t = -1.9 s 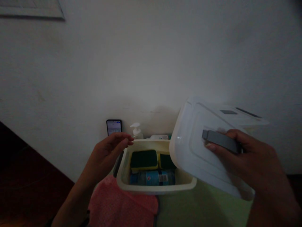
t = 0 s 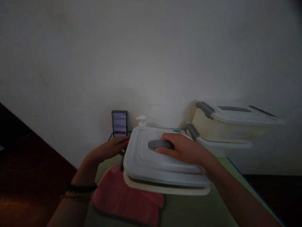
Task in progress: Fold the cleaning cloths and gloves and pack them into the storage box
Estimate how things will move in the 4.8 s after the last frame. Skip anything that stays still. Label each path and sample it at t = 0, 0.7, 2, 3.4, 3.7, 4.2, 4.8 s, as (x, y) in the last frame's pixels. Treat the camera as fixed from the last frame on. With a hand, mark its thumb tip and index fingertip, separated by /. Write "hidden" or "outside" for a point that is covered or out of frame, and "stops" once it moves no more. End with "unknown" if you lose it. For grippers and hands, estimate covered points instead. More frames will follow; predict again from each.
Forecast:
white box lid with grey handle: (165, 153) (165, 160) (163, 157) (164, 158) (165, 159) (161, 157) (165, 159)
left hand: (135, 144)/(141, 143) (138, 140)/(140, 134) (142, 139)/(144, 133) (161, 185)/(169, 159) (167, 186)/(167, 156) (150, 145)/(145, 132) (137, 145)/(139, 147)
right hand: (157, 151)/(164, 150) (153, 158)/(156, 152) (196, 148)/(187, 142) (197, 148)/(189, 143) (196, 153)/(189, 140) (196, 153)/(188, 140) (193, 152)/(186, 139)

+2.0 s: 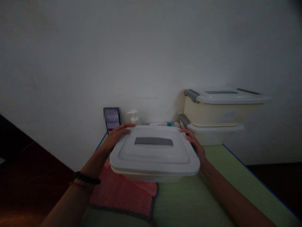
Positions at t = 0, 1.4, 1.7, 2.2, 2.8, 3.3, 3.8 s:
left hand: (131, 130)/(135, 127) (150, 173)/(158, 147) (153, 170)/(156, 144) (139, 135)/(136, 125) (126, 137)/(130, 140) (126, 136)/(130, 132) (117, 140)/(127, 132)

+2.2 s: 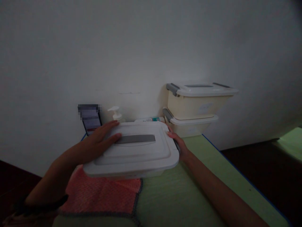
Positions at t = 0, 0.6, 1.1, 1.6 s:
white box lid with grey handle: (134, 145) (139, 146) stops
cream storage box with sponges and a bottle inside: (134, 166) (139, 167) stops
left hand: (119, 134)/(118, 123) (105, 137)/(111, 139) (105, 136)/(111, 131) (94, 141)/(107, 132)

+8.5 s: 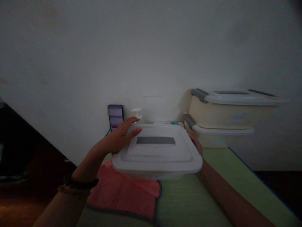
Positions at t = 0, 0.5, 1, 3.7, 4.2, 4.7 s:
white box lid with grey handle: (157, 146) (153, 145) (154, 145) (153, 138) stops
cream storage box with sponges and a bottle inside: (157, 168) (154, 166) (155, 166) (154, 160) stops
left hand: (139, 128)/(138, 120) (143, 134)/(144, 129) (156, 141)/(153, 138) (150, 121)/(141, 129) (149, 121)/(142, 128) (140, 117)/(141, 121)
right hand: (184, 132)/(179, 130) (183, 129)/(176, 127) (181, 131)/(177, 126) (173, 129)/(173, 124) unknown

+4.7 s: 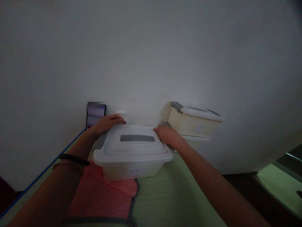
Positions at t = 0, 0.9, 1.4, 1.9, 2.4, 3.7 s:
left hand: (125, 120)/(125, 124) (124, 116)/(122, 120) (117, 116)/(121, 124) (118, 120)/(120, 121) (116, 112)/(119, 117) (115, 130)/(116, 126)
right hand: (154, 137)/(155, 132) (153, 129)/(150, 128) (160, 124)/(151, 129) (165, 120)/(160, 125) (169, 114)/(164, 124) (160, 137)/(160, 143)

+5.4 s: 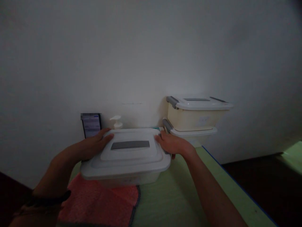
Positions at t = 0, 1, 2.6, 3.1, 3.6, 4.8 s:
white box lid with grey handle: (129, 151) (134, 151) (135, 155) (164, 161) (197, 171) (200, 167)
cream storage box with sponges and a bottle inside: (129, 173) (133, 174) (135, 178) (164, 186) (200, 196) (204, 191)
right hand: (155, 137)/(158, 139) (158, 142)/(159, 145) unknown

